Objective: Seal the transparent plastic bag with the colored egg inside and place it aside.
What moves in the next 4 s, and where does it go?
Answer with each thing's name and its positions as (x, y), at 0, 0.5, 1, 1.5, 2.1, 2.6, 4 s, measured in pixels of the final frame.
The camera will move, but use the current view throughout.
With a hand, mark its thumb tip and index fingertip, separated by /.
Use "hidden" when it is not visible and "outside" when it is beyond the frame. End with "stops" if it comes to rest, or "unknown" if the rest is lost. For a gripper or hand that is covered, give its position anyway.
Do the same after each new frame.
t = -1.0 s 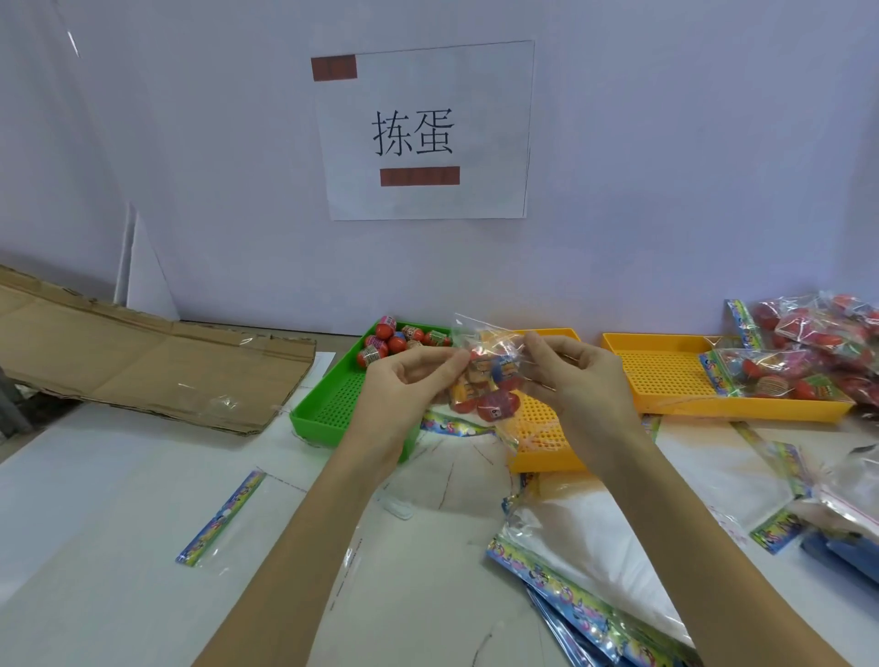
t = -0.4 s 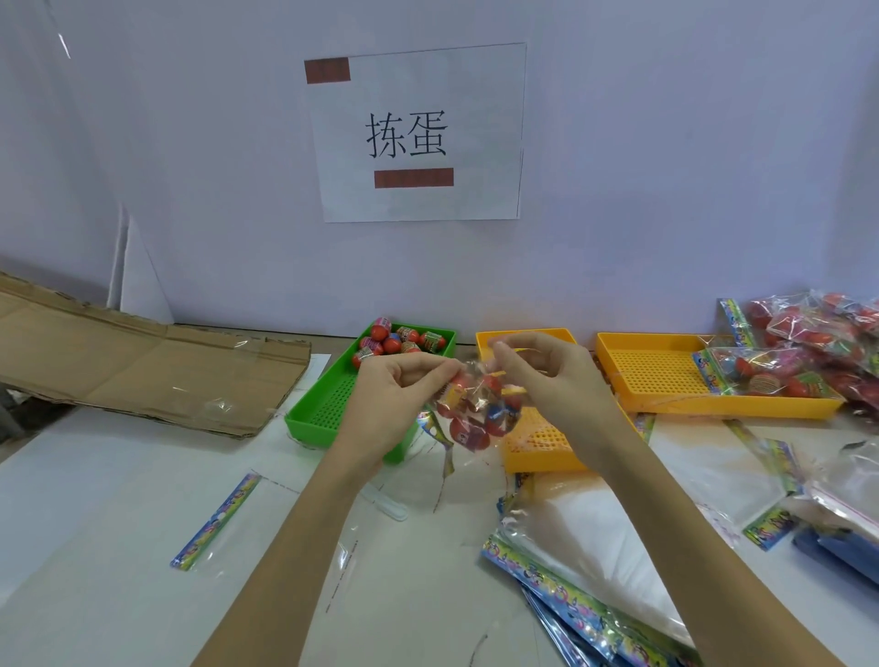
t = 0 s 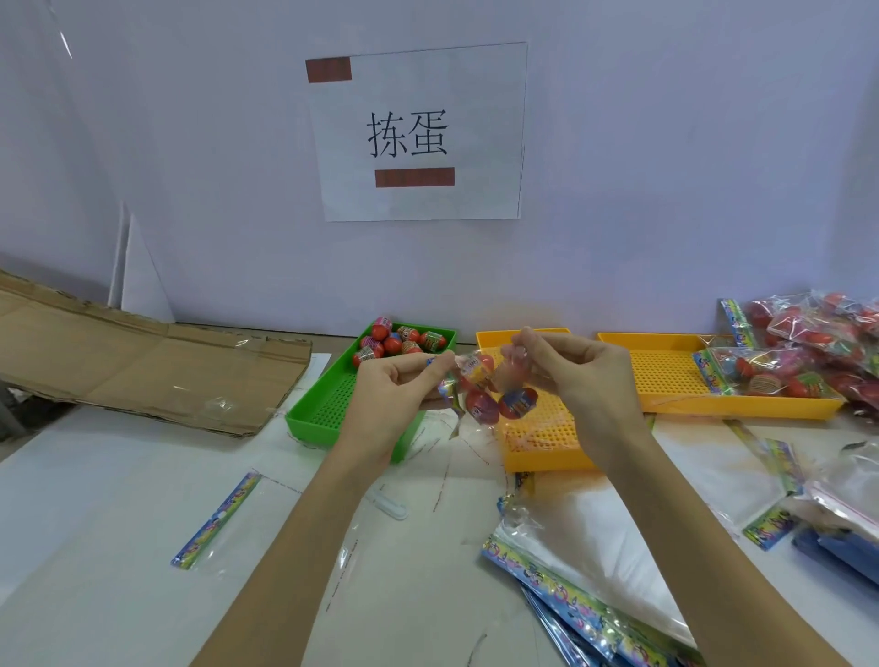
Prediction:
clear plastic bag of colored eggs: (490, 386) (480, 363) (468, 397) (459, 400) (474, 387) stops
left hand: (447, 356)/(458, 362) (452, 344)/(458, 336) (443, 341)/(459, 364) (450, 347)/(458, 358) (429, 355)/(435, 349) (441, 341)/(458, 349) (434, 342)/(449, 364)
right hand: (527, 328)/(518, 334) (556, 301)/(511, 343) (501, 372)/(494, 326) (495, 360)/(489, 379) (497, 352)/(483, 367) (520, 325)/(500, 363) (484, 359)/(477, 368)

